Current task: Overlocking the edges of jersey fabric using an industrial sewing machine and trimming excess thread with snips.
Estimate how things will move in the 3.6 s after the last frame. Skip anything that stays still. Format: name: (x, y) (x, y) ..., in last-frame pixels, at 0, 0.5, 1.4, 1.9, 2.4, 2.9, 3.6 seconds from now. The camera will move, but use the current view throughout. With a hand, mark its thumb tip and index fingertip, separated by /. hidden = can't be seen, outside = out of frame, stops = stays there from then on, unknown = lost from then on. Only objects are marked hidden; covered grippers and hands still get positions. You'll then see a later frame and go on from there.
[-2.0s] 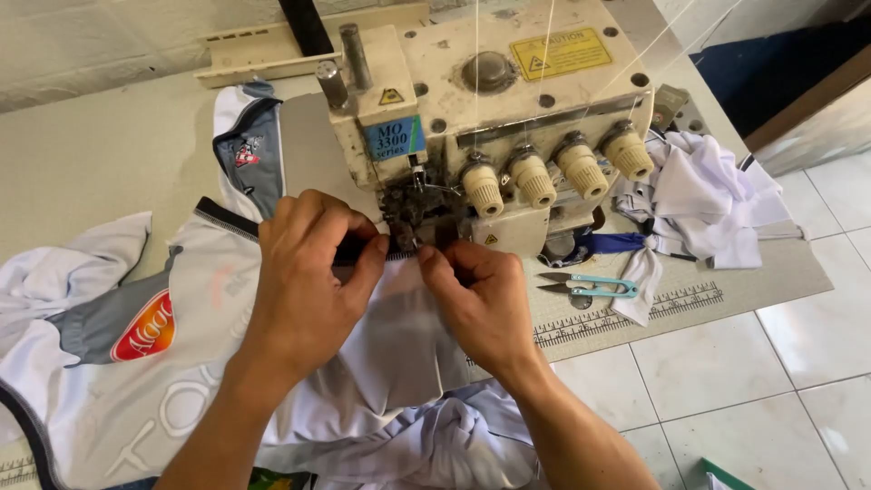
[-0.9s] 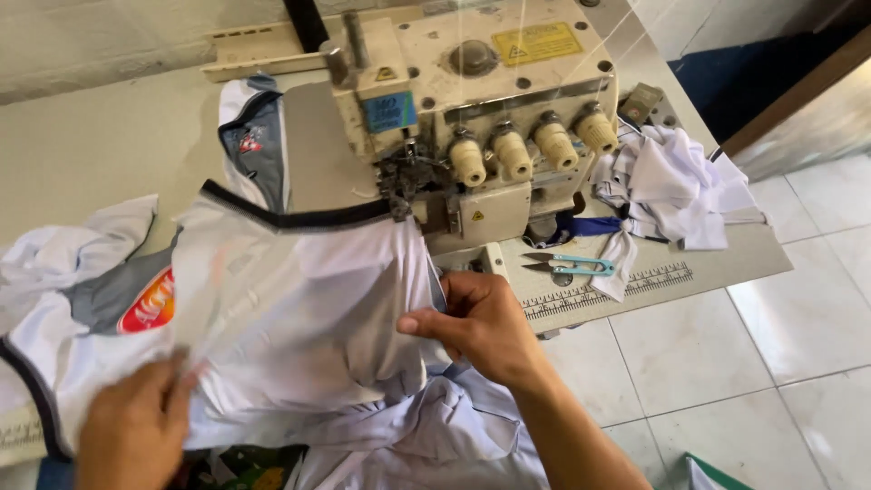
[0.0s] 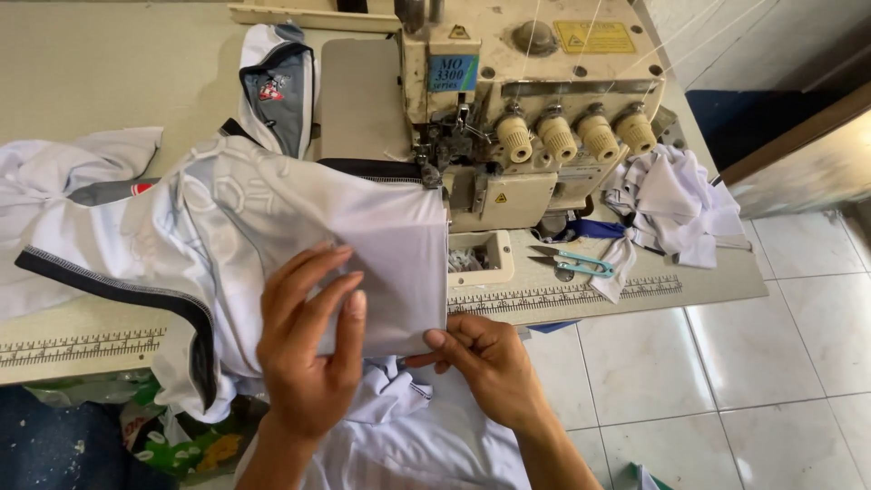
white jersey with black trim and red logo: (259, 252) (245, 254) (249, 251) (245, 247) (244, 252) (222, 264) (187, 282)
light blue thread snips: (573, 261) (573, 261) (573, 261) (573, 261) (562, 258) (490, 234) (379, 188)
left hand: (357, 294)/(360, 275) (406, 224)/(409, 196) (399, 192)/(396, 155) (390, 154)/(389, 110) (385, 114)/(359, 62) (360, 148)/(353, 125) (287, 167)/(294, 174)
right hand: (428, 334)/(438, 359) (440, 354)/(449, 378) (435, 303)/(434, 307) (421, 256)/(423, 269) (539, 267)/(541, 244) (495, 246)/(489, 218) (319, 209)/(335, 182)

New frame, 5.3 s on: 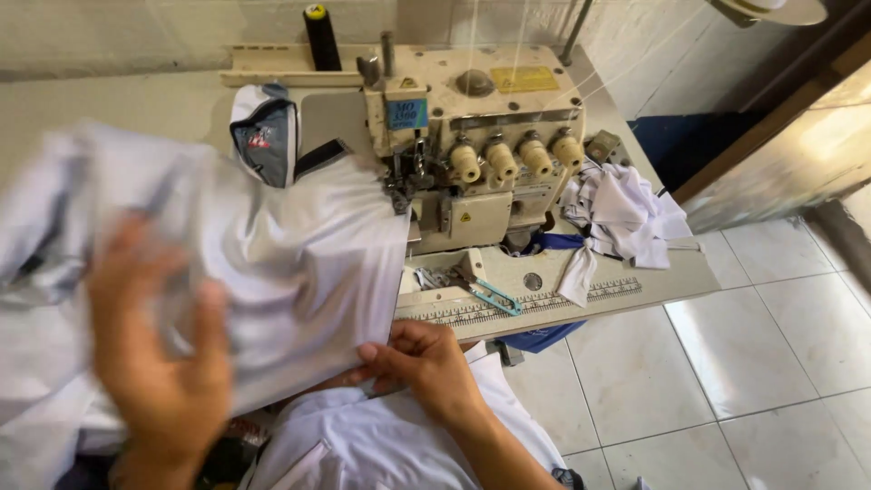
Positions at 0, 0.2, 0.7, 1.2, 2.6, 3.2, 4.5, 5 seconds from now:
white jersey with black trim and red logo: (238, 259) (214, 277) (214, 282) (225, 279) (221, 261) (206, 286) (82, 451) (80, 437)
light blue thread snips: (487, 293) (487, 293) (487, 293) (487, 293) hidden (485, 303) (513, 275) (513, 275)
left hand: (197, 281)/(141, 237) (305, 327)/(303, 309) (350, 290)/(352, 265) (361, 236)/(353, 181) (346, 157)/(352, 93) (300, 279)/(292, 249) outside outside
right hand: (361, 346)/(371, 356) (365, 380)/(372, 392) (392, 376)/(392, 392) (410, 375)/(408, 389) (396, 266)/(396, 275) (488, 311)/(494, 290) outside outside

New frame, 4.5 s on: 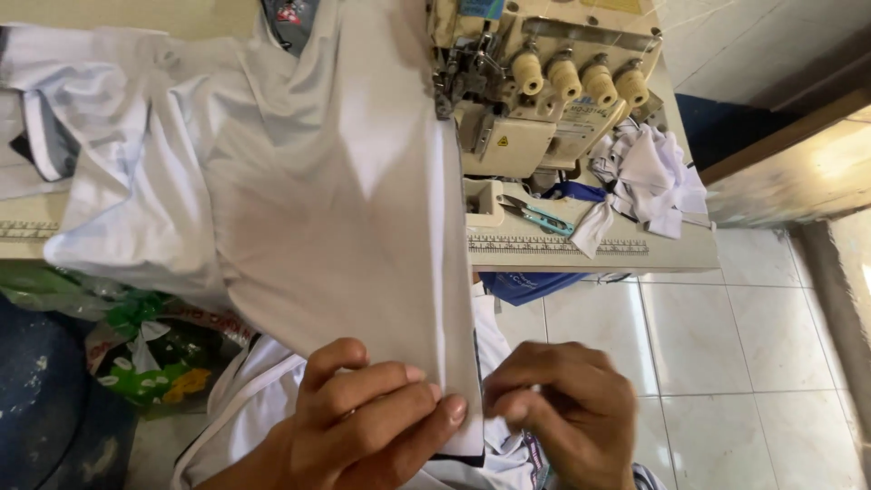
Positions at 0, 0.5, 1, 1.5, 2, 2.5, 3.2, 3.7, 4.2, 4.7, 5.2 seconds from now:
white jersey with black trim and red logo: (279, 184) (286, 164) (322, 144) (335, 124) (335, 108) (320, 89) (274, 55) (248, 69) (232, 61) (175, 63) (150, 86)
light blue thread snips: (539, 216) (539, 216) (539, 216) (539, 216) (539, 216) (539, 216) (539, 216) (539, 216) (539, 216) (534, 207) (529, 197)
left hand: (452, 399)/(457, 408) (451, 388)/(452, 399) (212, 258)/(235, 236) (226, 241)/(234, 208) (212, 206)/(229, 174) (201, 129)/(223, 111) (347, 213)/(377, 104) (427, 155)/(438, 144) (401, 127)/(436, 112) (384, 88)/(422, 75) (372, 85)/(401, 55)
right hand: (496, 398)/(491, 399) (478, 452)/(463, 435) (469, 410)/(445, 401) (468, 355)/(451, 360) (459, 313)/(447, 310) (455, 266)/(443, 262) (443, 202)/(434, 195) (447, 191)/(443, 187) (453, 147)/(448, 140) (437, 123)/(442, 112) (461, 160)/(465, 135)

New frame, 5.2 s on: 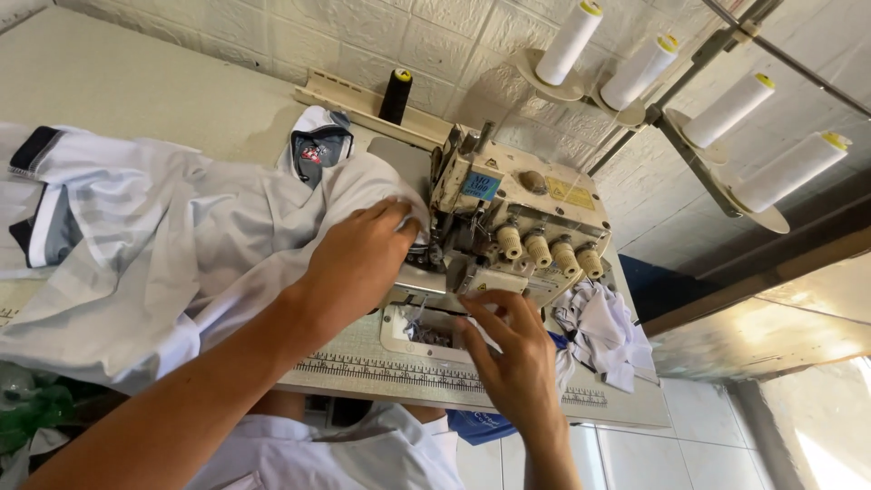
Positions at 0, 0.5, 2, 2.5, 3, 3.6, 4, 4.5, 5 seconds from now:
white jersey with black trim and red logo: (204, 238) (181, 241) (214, 376) outside hidden hidden hidden hidden hidden
white jersey with grey patterned panel: (317, 150) (317, 150) (317, 150) (317, 150) (317, 150) (135, 277) (237, 385) (468, 396) (282, 455)
left hand: (386, 247)/(415, 229) (349, 231)/(361, 229) outside outside (264, 395)/(284, 372) (346, 354)/(359, 328) (420, 438)/(406, 406) (313, 313)/(304, 311) outside
right hand: (458, 325)/(462, 303) (509, 355)/(503, 349) outside unknown

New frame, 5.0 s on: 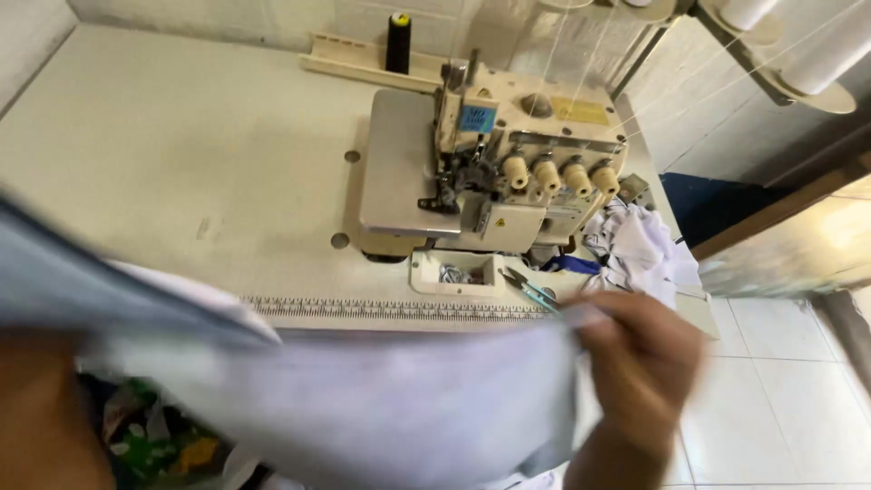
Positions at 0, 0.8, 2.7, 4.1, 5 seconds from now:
white jersey with grey patterned panel: (340, 388) (361, 269) (327, 219) (380, 231) (365, 227)
left hand: (71, 225)/(60, 188) (438, 199)/(431, 201) unknown
right hand: (575, 308)/(567, 292) (461, 207)/(460, 214) (425, 268)/(447, 272) (449, 299)/(449, 318) (450, 295)/(445, 314)

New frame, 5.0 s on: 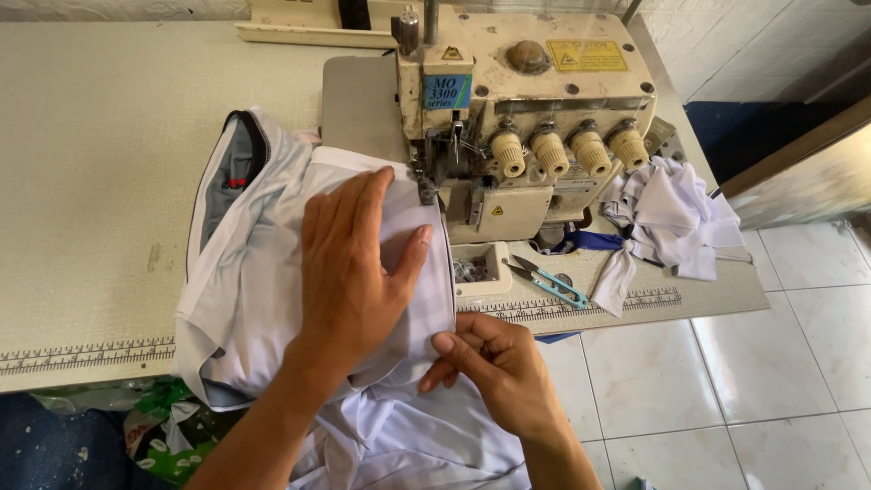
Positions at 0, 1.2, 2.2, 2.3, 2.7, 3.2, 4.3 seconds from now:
white jersey with grey patterned panel: (299, 279) (207, 271) (246, 286) (247, 284) (262, 282) (266, 278) (240, 284)
left hand: (424, 229)/(389, 173) (38, 402)/(6, 388) (363, 384)/(367, 363) (371, 389)/(373, 371) (392, 395)/(393, 380) (423, 395)/(418, 373) (437, 233)/(379, 130)
right hand: (435, 337)/(433, 358) (394, 311)/(392, 302) (419, 338)/(407, 343) (424, 339)/(405, 340) (432, 337)/(405, 339) (432, 336)/(426, 351) (434, 269)/(424, 275)

